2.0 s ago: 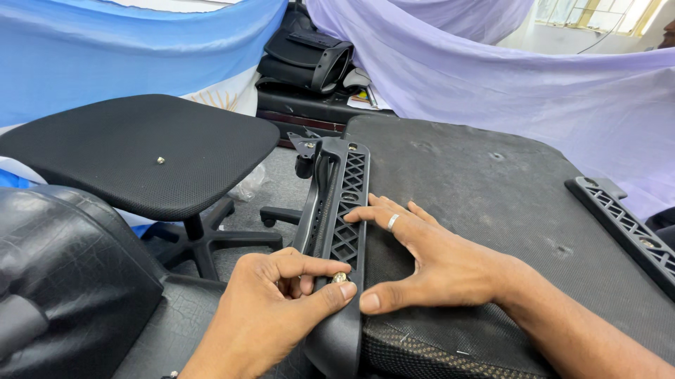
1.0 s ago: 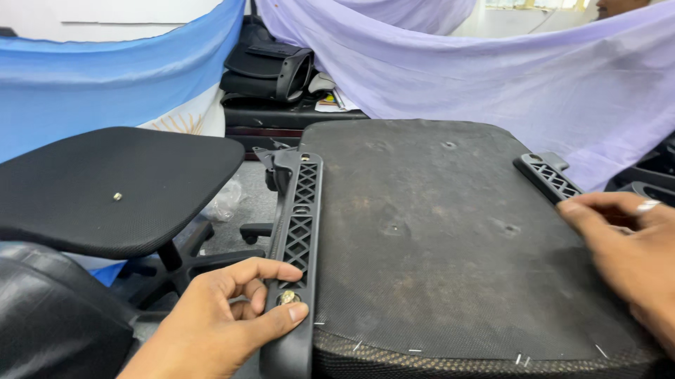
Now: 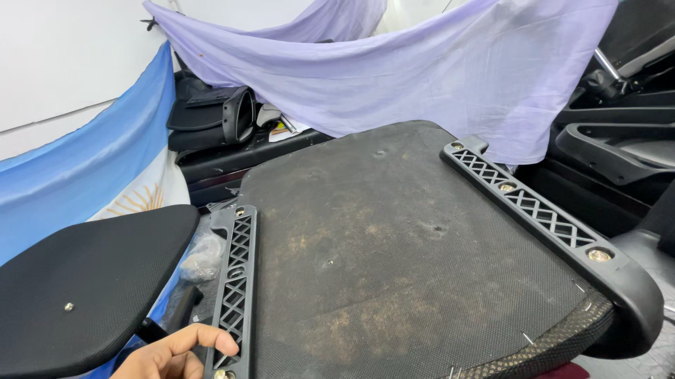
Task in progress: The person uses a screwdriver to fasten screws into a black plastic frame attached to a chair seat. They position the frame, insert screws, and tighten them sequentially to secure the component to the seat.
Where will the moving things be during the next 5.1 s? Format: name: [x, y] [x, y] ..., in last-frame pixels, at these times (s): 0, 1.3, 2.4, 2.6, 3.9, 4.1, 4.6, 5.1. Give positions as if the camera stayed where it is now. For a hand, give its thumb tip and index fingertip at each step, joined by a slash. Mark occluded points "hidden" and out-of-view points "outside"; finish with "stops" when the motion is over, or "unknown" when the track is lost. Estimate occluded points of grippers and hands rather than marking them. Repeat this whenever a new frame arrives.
black-handled screwdriver: hidden [218, 208] [89, 303] [69, 315] [104, 293] [104, 287] [92, 291] [57, 307]
brass screw: [223, 375] [230, 359] [229, 358] [229, 358] [214, 367] [210, 369] [205, 374] [204, 378]
right hand: [626, 161]/[641, 144] [246, 205]/[268, 159] [5, 282]/[82, 167] outside/[52, 174] [23, 266]/[98, 160] [23, 258]/[92, 150] [14, 267]/[42, 135] outside

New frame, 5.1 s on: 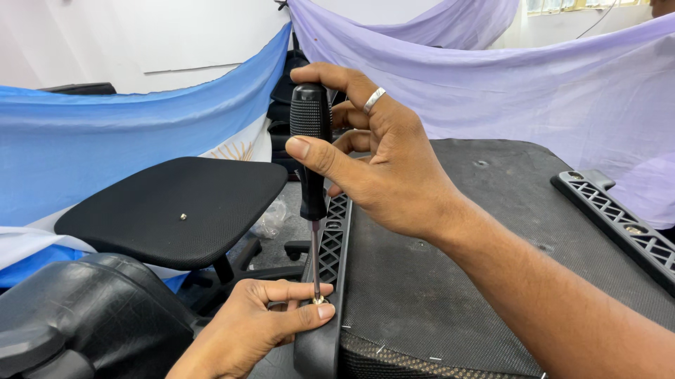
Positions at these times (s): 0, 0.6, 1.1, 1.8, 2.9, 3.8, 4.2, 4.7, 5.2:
black-handled screwdriver: [312, 192] [303, 226] [287, 226] [298, 212] [299, 211] [302, 201] [302, 210] [300, 209] [307, 210]
brass screw: [317, 300] [316, 344] [304, 333] [311, 319] [317, 316] [310, 313] [313, 322] [317, 319] [321, 317]
left hand: [331, 308]/[331, 295] [326, 355]/[322, 336] [320, 339]/[317, 326] [318, 338]/[287, 293] [327, 332]/[301, 298] [322, 330]/[304, 297] [325, 334]/[314, 326] [332, 329]/[320, 327] [332, 332]/[322, 326]
right hand: [294, 147]/[296, 76] [289, 165]/[272, 99] [265, 180]/[249, 95] [273, 163]/[263, 79] [250, 155]/[268, 95] [264, 151]/[287, 80] [265, 164]/[287, 88] [283, 135]/[279, 79] [272, 142]/[297, 86]

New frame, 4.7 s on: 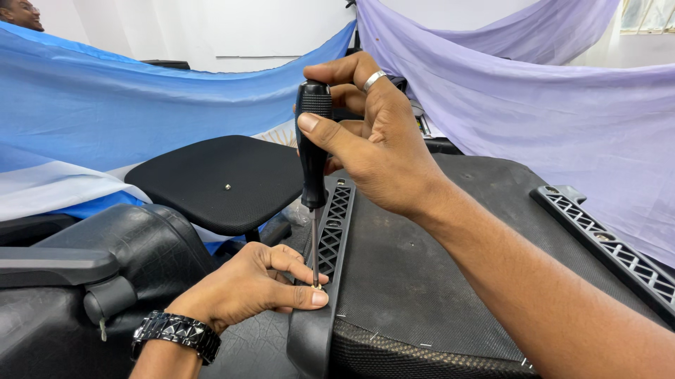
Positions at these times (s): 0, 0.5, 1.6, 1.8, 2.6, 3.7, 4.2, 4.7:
black-handled screwdriver: [313, 184] [320, 187] [333, 186] [330, 183] [313, 182] stops
right hand: [308, 119]/[312, 74] [299, 125]/[327, 82] [335, 131]/[352, 83] [318, 133]/[343, 81] [286, 140]/[310, 78] [281, 132]/[310, 82] [283, 124]/[306, 77] [281, 135]/[306, 80]

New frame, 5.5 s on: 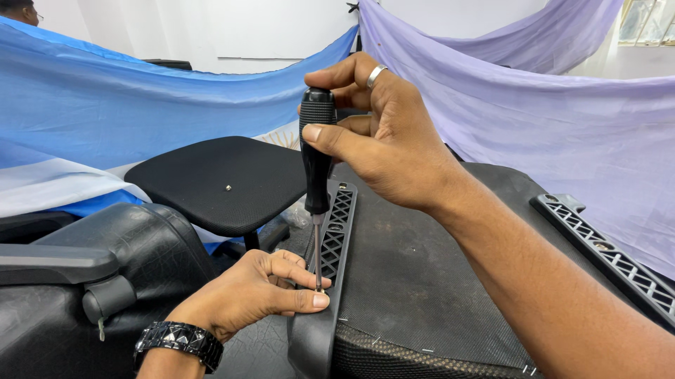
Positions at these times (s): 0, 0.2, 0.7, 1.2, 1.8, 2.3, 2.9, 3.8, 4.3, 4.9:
right hand: [305, 131]/[317, 88] [294, 136]/[320, 90] [298, 131]/[323, 87] [303, 124]/[319, 87] [298, 129]/[315, 88] [297, 132]/[320, 90] [302, 121]/[316, 87] [296, 147]/[318, 95] [301, 140]/[321, 90] [300, 142]/[322, 86]

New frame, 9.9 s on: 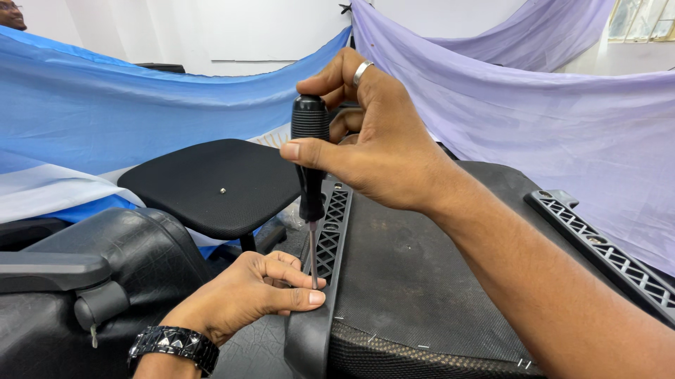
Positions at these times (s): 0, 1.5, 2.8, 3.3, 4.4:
left hand: [318, 298]/[311, 302] [319, 295]/[313, 300] [320, 294]/[312, 300] [320, 298]/[314, 298] [315, 307]/[322, 288]

